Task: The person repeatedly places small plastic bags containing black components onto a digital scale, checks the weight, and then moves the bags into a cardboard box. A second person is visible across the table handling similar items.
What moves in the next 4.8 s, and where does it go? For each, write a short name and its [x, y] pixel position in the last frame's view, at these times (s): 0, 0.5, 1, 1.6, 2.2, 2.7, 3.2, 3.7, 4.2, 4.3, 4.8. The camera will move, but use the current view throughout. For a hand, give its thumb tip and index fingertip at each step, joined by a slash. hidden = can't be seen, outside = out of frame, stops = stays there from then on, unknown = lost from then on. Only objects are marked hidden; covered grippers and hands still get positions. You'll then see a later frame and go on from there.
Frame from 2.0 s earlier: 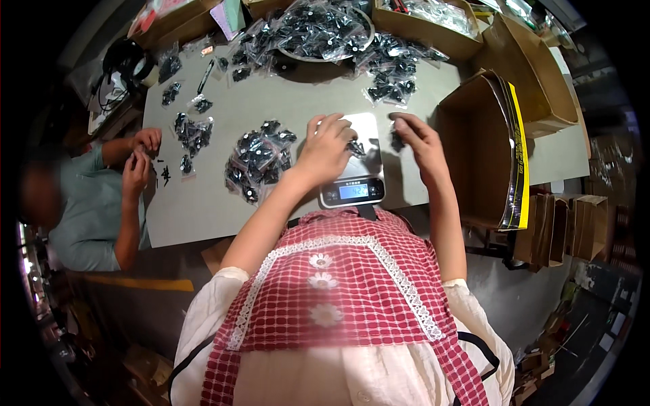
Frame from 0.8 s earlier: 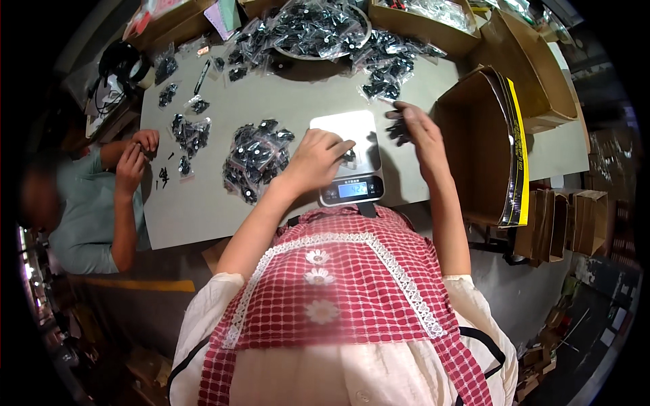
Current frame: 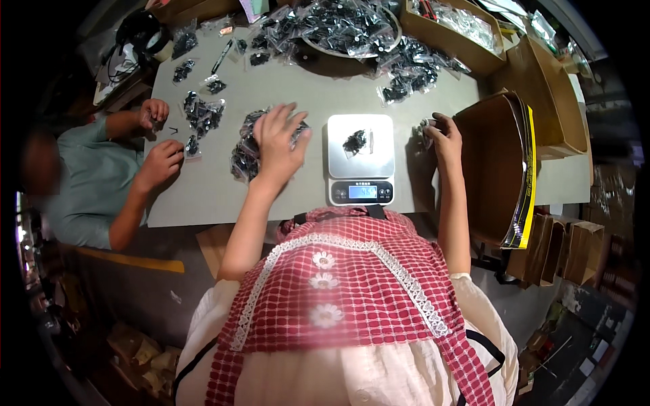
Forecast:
small clear bag of black parts: [355, 142] [333, 138] hidden hidden hidden hidden hidden hidden hidden hidden hidden
small clear bag of black parts: [428, 132] [368, 150] [368, 150] [367, 150] hidden hidden hidden hidden hidden hidden hidden
small clear bag of black parts: hidden hidden [402, 105] [427, 129] [352, 140] [355, 139] [261, 114] hidden hidden hidden hidden
small clear bag of black parts: hidden hidden hidden [424, 103] [418, 121] [430, 127] [360, 146] [360, 146] [346, 145] [323, 130] hidden
small clear bag of black parts: hidden hidden hidden hidden hidden [419, 87] [416, 85] [428, 132] [374, 141] stops
small clear bag of black parts: hidden hidden hidden hidden hidden hidden hidden [419, 84] [419, 84] [419, 84] [414, 117]
left hand: [310, 134]/[304, 115] [338, 143]/[335, 123] [272, 141]/[269, 120] [362, 155]/[364, 136] [273, 133]/[264, 115] [358, 154]/[360, 124] [273, 117]/[267, 107] [316, 133]/[313, 111] [344, 152]/[343, 133] [324, 139]/[317, 123] [279, 134]/[261, 114]
right hand: [427, 128]/[433, 114] [392, 127]/[403, 103] [403, 110]/[407, 99] [430, 127]/[427, 119] [413, 128]/[416, 118] [428, 138]/[435, 121] [410, 88]/[424, 72] [430, 128]/[432, 122] [402, 124]/[404, 105] [413, 101]/[423, 84] [404, 117]/[416, 110]

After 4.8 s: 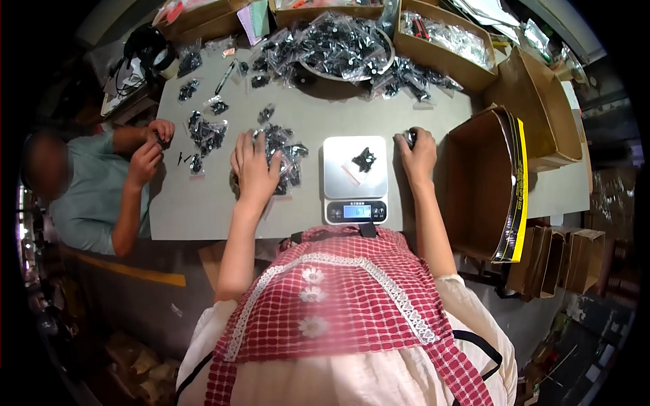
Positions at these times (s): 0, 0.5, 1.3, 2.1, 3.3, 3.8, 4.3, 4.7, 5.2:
small clear bag of black parts: [363, 160] [368, 161] [274, 142] hidden hidden hidden hidden hidden hidden
small clear bag of black parts: [409, 137] [407, 156] [355, 154] [359, 157] hidden hidden hidden hidden hidden
small clear bag of black parts: hidden [419, 172] [413, 160] [423, 169] [361, 170] [366, 168] hidden hidden hidden
small clear bag of black parts: hidden hidden hidden hidden [419, 128] [401, 161] [359, 162] stops
small clear bag of black parts: hidden hidden hidden hidden hidden hidden [418, 97] [424, 132] [425, 157]
left hand: [279, 155]/[262, 134] [368, 158]/[366, 132] [277, 141]/[276, 127] [351, 159]/[372, 145] [306, 148]/[302, 126] [366, 176]/[366, 150] [271, 149]/[269, 133] [282, 148]/[281, 134] [371, 164]/[363, 138]
right hand: [400, 137]/[412, 130] [410, 172]/[422, 161] [408, 164]/[416, 155] [421, 174]/[430, 167] [418, 131]/[422, 126] [409, 162]/[408, 154] [410, 104]/[420, 88] [425, 133]/[427, 127] [435, 158]/[430, 150]

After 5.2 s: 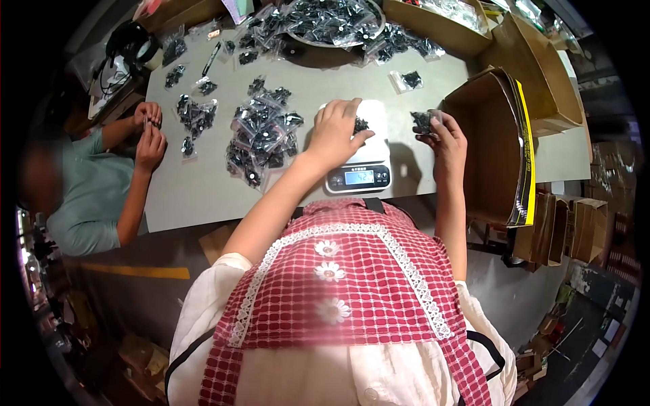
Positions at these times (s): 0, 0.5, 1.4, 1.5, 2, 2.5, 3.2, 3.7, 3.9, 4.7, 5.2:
small clear bag of black parts: [360, 126] [253, 121] hidden hidden hidden hidden hidden hidden hidden hidden hidden
small clear bag of black parts: [424, 122] [365, 133] [342, 136] [311, 131] [315, 118] hidden hidden hidden hidden hidden hidden
small clear bag of black parts: [410, 80] [407, 83] [397, 115] [386, 117] [356, 130] [356, 130] [359, 130] [259, 97] hidden hidden hidden
small clear bag of black parts: hidden hidden hidden hidden hidden [430, 114] [412, 116] [359, 133] stops
small clear bag of black parts: hidden hidden hidden hidden hidden hidden hidden hidden hidden [421, 49] [420, 97]
left hand: [369, 129]/[359, 104] [261, 122]/[253, 105] [336, 126]/[336, 122] [299, 117]/[301, 115] [302, 108]/[304, 102] [352, 114]/[346, 101] [364, 138]/[357, 113] [267, 96]/[263, 90] [287, 103]/[277, 84] [285, 113]/[274, 92] [353, 127]/[364, 107]
right hand: [435, 120]/[429, 113] [408, 91]/[406, 71] [393, 121]/[395, 109] [383, 121]/[383, 111] [369, 112]/[366, 98] [428, 115]/[429, 103] [415, 118]/[416, 106] [401, 111]/[397, 102] [405, 103]/[400, 96] [410, 55]/[419, 40] [414, 98]/[423, 89]

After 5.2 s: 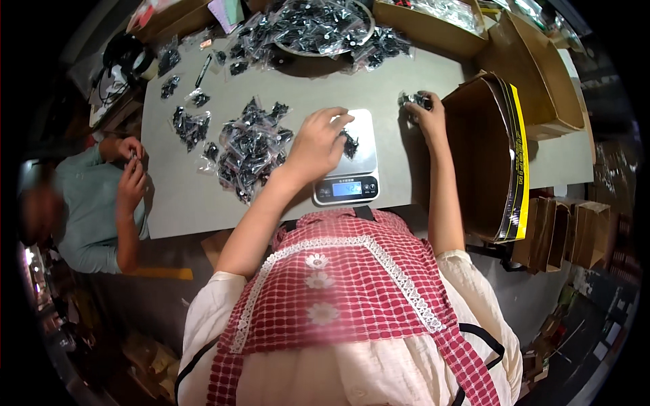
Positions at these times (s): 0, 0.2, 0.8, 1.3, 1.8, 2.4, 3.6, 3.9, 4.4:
small clear bag of black parts: [349, 144] [352, 144] [302, 134] [315, 135] hidden hidden hidden hidden hidden
small clear bag of black parts: [412, 104] [412, 127] [343, 147] [343, 147] [345, 142] [281, 147] hidden hidden hidden
small clear bag of black parts: hidden hidden [411, 122] [411, 124] [394, 127] [340, 146] stops
small clear bag of black parts: hidden hidden hidden hidden hidden [381, 51] [432, 128] [415, 124] [389, 131]
left hand: [340, 138]/[351, 118] [344, 142]/[363, 118] [295, 118]/[300, 117] [333, 139]/[325, 134] [355, 152]/[335, 137] [269, 141]/[284, 131] [303, 134]/[305, 125] [338, 155]/[353, 125] [333, 156]/[350, 129]
right hand: [407, 103]/[417, 94] [418, 119]/[421, 112] [406, 117]/[420, 97] [403, 126]/[410, 114] [389, 132]/[393, 110] [365, 66]/[376, 47] [425, 123]/[426, 122] [415, 121]/[415, 115] [387, 130]/[389, 120]

